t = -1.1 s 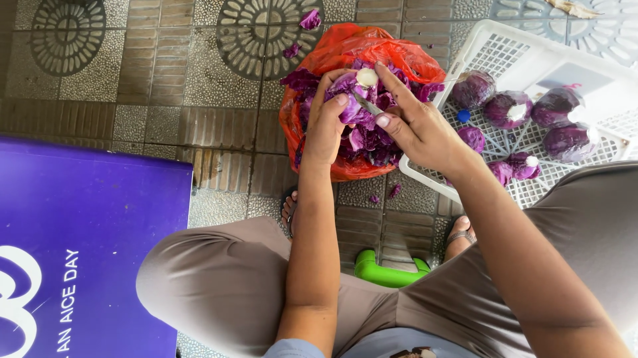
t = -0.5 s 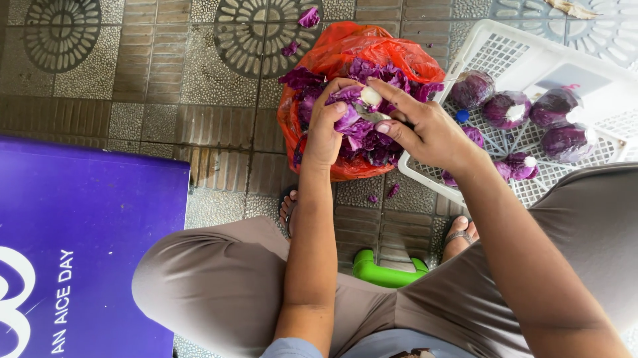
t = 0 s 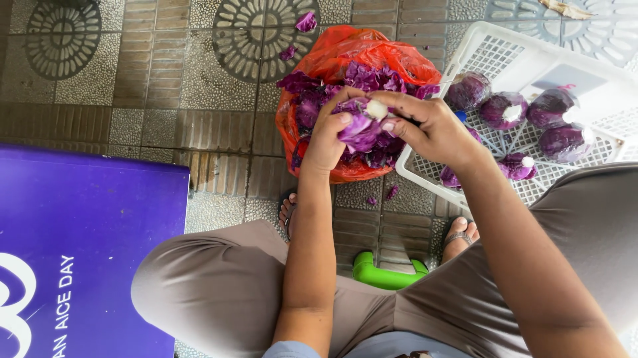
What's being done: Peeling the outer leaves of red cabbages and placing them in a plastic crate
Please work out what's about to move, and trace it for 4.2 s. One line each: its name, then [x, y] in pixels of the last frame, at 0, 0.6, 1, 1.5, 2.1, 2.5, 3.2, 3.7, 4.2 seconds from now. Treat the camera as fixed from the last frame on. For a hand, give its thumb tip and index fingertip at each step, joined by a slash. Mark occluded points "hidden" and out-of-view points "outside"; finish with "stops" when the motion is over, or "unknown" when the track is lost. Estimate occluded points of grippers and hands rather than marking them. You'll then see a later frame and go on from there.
small red cabbage with white stem: [361, 122] [354, 114] [352, 114] [347, 106] [329, 95] [334, 96] [336, 96] [342, 103] [339, 106]
black-handled knife: [397, 121] [416, 133] [405, 138] [407, 128] [383, 149] [385, 150] [409, 136] [413, 153] hidden
left hand: [351, 118]/[368, 103] [352, 136]/[360, 95] [351, 120]/[355, 98] [353, 127]/[346, 88] [341, 110]/[320, 78] [348, 112]/[328, 79] [339, 116]/[321, 84] [332, 125]/[329, 77] [330, 114]/[333, 84]
right hand: [387, 121]/[372, 92] [402, 104]/[371, 96] [382, 111]/[359, 91] [398, 87]/[384, 75] [362, 106]/[353, 75] [361, 107]/[352, 76] [395, 79]/[385, 75] [388, 105]/[383, 96] [378, 124]/[362, 104]

